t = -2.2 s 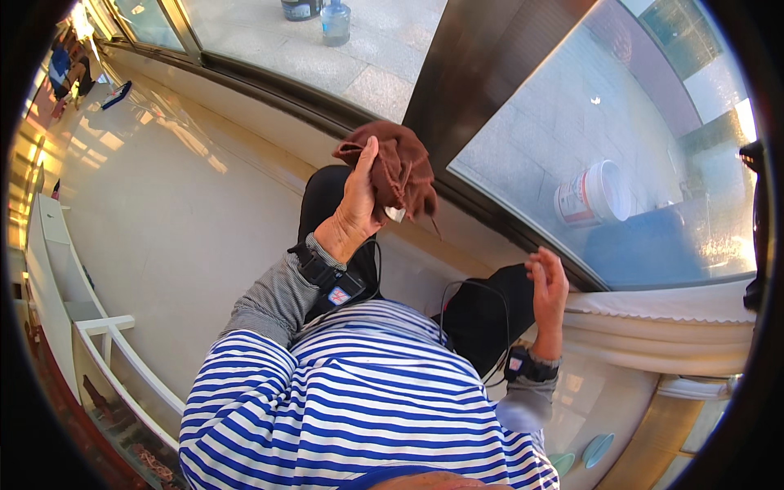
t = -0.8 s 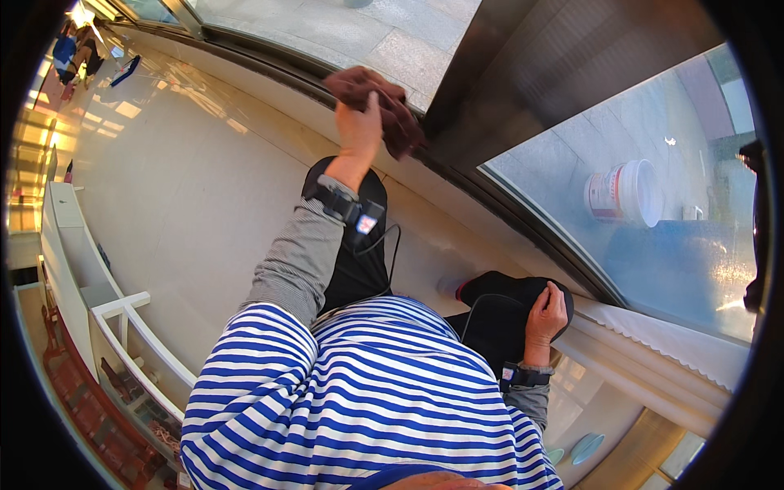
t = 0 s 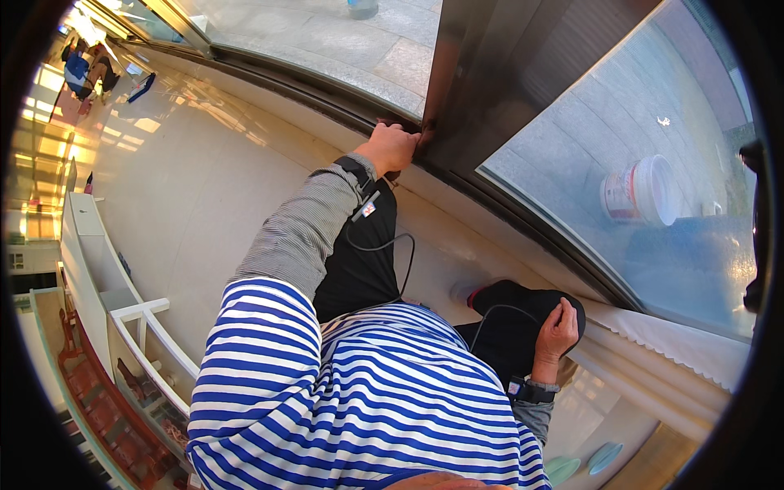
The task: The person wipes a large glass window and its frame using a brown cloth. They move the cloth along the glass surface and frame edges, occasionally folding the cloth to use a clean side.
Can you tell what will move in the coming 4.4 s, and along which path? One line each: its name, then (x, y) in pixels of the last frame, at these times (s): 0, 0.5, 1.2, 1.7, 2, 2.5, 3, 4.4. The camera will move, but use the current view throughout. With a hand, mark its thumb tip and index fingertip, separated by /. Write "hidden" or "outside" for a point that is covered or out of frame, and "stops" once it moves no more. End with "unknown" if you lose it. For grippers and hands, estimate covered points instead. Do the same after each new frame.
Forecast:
brown cloth: (394, 130) (369, 131) (467, 281) (490, 287) (475, 296) (470, 290) (462, 288) (480, 299)
left hand: (403, 153)/(409, 142) (362, 123)/(373, 110) (461, 238)/(483, 252) (470, 288)/(482, 256) (476, 288)/(494, 236) (471, 280)/(478, 267) (461, 273)/(469, 262) (481, 292)/(498, 274)
right hand: (562, 304)/(563, 298) (560, 300)/(562, 293) (497, 285)/(497, 276) (530, 273)/(517, 266) (509, 275)/(494, 268) (506, 277)/(495, 274) (497, 285)/(494, 280) (499, 284)/(497, 277)

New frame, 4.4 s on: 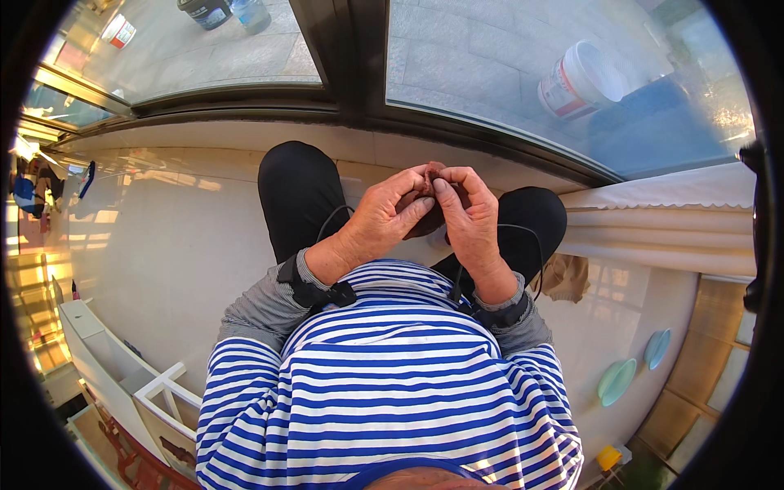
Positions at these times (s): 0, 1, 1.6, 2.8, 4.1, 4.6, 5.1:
brown cloth: (429, 208) (445, 208) (454, 204) (467, 212) (446, 139) (432, 199) (423, 218)
left hand: (426, 200)/(436, 178) (414, 214)/(425, 189) (414, 216)/(422, 206) (429, 236)/(438, 227) (350, 62)/(356, 54) (356, 138)/(419, 168) (395, 196)/(407, 178)
right hand: (439, 184)/(435, 180) (472, 205)/(478, 196) (488, 199)/(492, 192) (506, 223)/(517, 211) (593, 138)/(589, 128) (496, 193)/(473, 184) (473, 207)/(465, 195)

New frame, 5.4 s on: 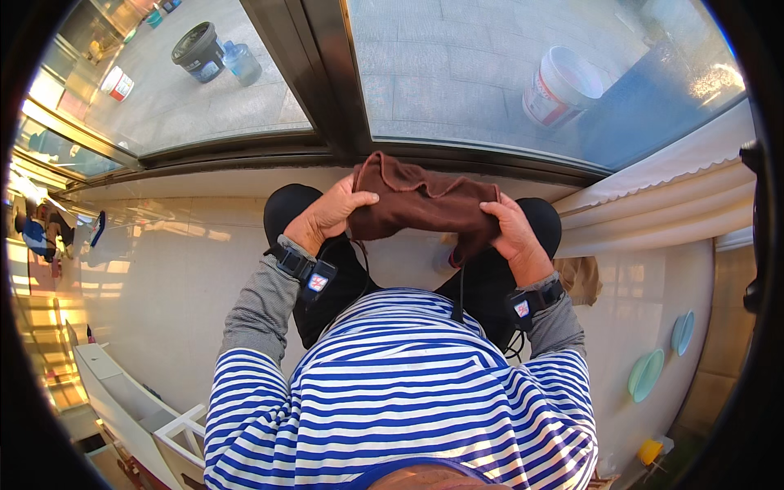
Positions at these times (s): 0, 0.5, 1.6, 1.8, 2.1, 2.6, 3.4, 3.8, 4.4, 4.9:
brown cloth: (424, 203) (444, 153) outside outside outside (724, 112) (477, 60) (631, 140) (527, 165) (338, 147)
left hand: (377, 196)/(388, 170) (347, 126)/(379, 114) outside outside outside outside outside outside outside outside
right hand: (483, 201)/(476, 182) (538, 160)/(525, 143) (386, 1)/outside outside outside unknown

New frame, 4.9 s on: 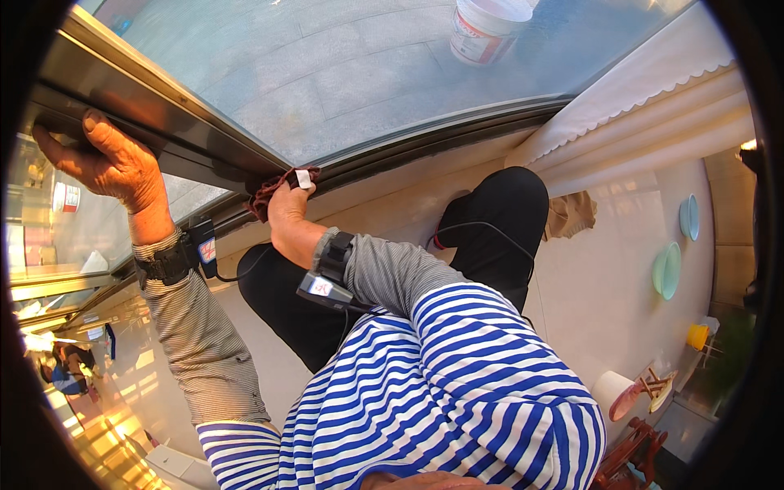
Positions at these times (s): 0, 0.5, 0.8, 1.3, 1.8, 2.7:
brown cloth: (281, 189) (494, 136) (431, 245) (353, 251) (359, 243) (362, 242)
left hand: (95, 104)/(44, 125) (147, 148)/(83, 163) (384, 215)/(433, 203) (334, 239)/(339, 222) (343, 233)/(345, 215) (351, 229)/(353, 214)
right hand: (291, 177)/(302, 177) (511, 121)/(496, 114) (476, 234)/(458, 211) (502, 371)/(500, 369) (487, 321)/(485, 316) (495, 337)/(499, 323)

